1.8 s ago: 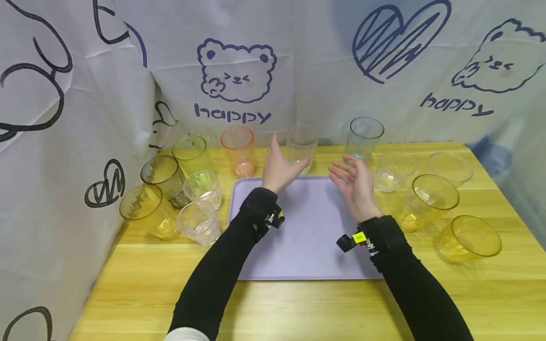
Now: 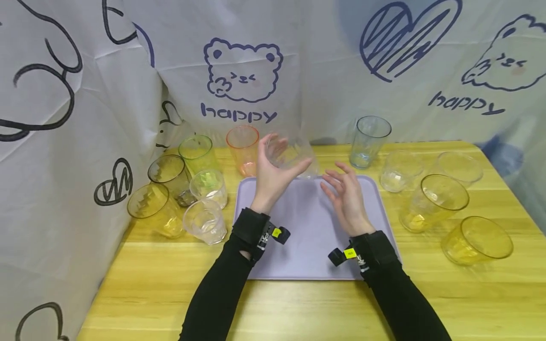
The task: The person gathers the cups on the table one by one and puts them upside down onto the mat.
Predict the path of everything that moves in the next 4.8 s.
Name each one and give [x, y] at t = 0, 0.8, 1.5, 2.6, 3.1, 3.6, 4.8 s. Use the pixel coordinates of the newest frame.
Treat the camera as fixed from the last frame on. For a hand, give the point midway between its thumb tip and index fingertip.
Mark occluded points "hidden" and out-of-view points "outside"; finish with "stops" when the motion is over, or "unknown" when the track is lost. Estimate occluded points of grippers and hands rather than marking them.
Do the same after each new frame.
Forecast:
tall clear cup: [293, 157] [297, 167] [306, 169] [316, 177] [316, 179] [312, 181] [253, 178]
left hand: [291, 149] [282, 159] [284, 160] [310, 179] [311, 179] [308, 182] [254, 175]
right hand: [332, 169] [320, 163] [327, 164] [318, 174] [317, 175] [315, 176] [317, 181]

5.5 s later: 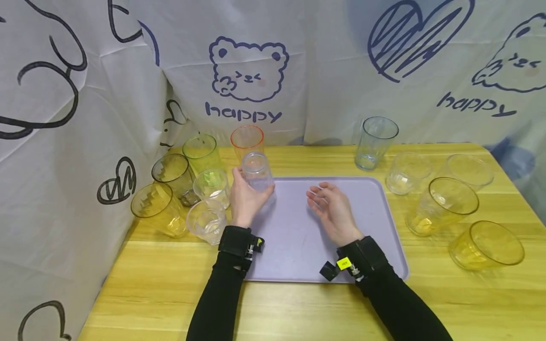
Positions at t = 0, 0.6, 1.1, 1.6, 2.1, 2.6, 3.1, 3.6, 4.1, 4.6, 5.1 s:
tall blue translucent cup: [375, 143] [375, 143] [375, 143] [375, 143] [375, 143] [375, 143] [375, 141] [374, 140] [374, 141] [368, 146] [353, 150]
left hand: [259, 176] [257, 176] [256, 169] [267, 154] [297, 141] [315, 143] [312, 151] [311, 149] [316, 148] [314, 148] [315, 154]
right hand: [315, 188] [309, 193] [308, 191] [320, 180] [350, 152] [368, 143] [372, 136] [369, 135] [368, 132] [367, 134] [357, 142]

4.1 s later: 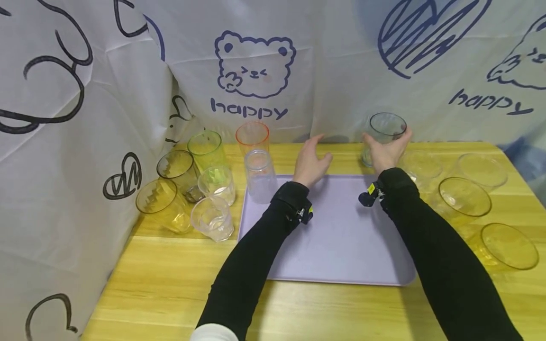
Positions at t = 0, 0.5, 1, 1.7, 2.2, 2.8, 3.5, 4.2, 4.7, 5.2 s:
tall blue translucent cup: [382, 139] [376, 144] [360, 149] [351, 164] [349, 165] [346, 167] [344, 166] [339, 164] [328, 170] [329, 175]
left hand: [322, 145] [320, 146] [322, 152] [326, 167] [326, 167] [326, 167] [326, 169] [322, 166] [319, 162] [328, 162]
right hand: [376, 130] [375, 131] [365, 141] [366, 155] [363, 153] [361, 152] [355, 154] [369, 158] [347, 168] [325, 174]

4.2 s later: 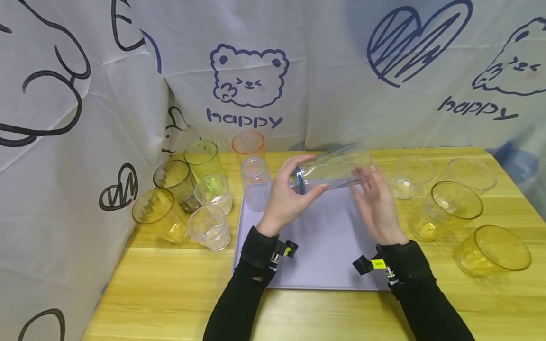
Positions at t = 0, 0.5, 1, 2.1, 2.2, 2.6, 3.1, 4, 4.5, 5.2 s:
tall blue translucent cup: [333, 170] [321, 175] [324, 181] [312, 184] [308, 182] [296, 178] [290, 182] stops
left hand: [317, 172] [313, 168] [322, 168] [289, 154] [278, 153] [263, 160] stops
right hand: [362, 163] [341, 174] [320, 180] [303, 175] [301, 174] [289, 173] [284, 177] [289, 186] stops

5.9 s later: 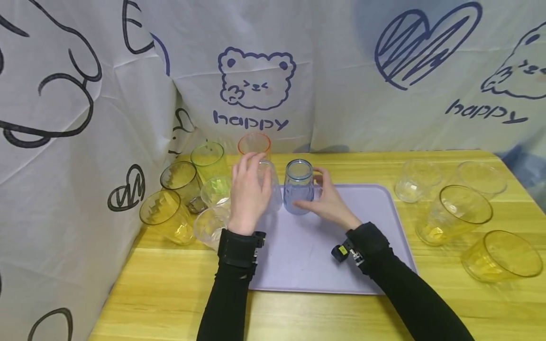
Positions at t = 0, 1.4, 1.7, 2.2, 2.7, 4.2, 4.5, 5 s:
tall amber translucent cup: [453, 215] [453, 215] [453, 215] [443, 212] [441, 212] [416, 183] [387, 179] [361, 174]
left hand: [266, 162] [372, 183] [377, 187] [379, 189] [378, 193] [349, 182] [330, 178] [316, 174]
right hand: [301, 184] [444, 179] [452, 188] [439, 192] [437, 199] [405, 178] [381, 171] [361, 163]

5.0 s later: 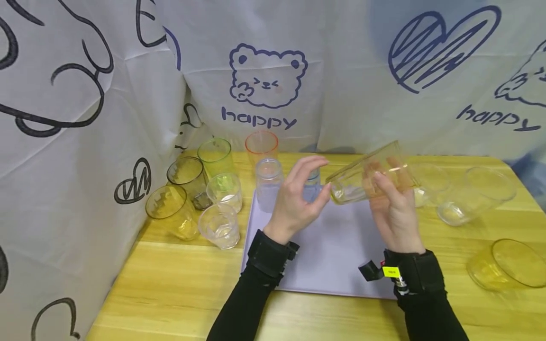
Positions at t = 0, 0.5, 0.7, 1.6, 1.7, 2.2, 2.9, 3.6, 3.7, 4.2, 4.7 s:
tall amber translucent cup: [372, 176] [360, 178] [361, 179] [352, 183] [352, 183] [350, 184] [352, 190] [355, 193] [355, 194] [358, 189] [360, 185]
left hand: [325, 174] [335, 184] [339, 188] [339, 187] [337, 186] [337, 181] [347, 182] [355, 179] [355, 179] [342, 171] [307, 164]
right hand: [372, 165] [364, 169] [364, 171] [358, 178] [362, 179] [372, 184] [344, 189] [344, 191] [344, 191] [347, 189] [349, 182]

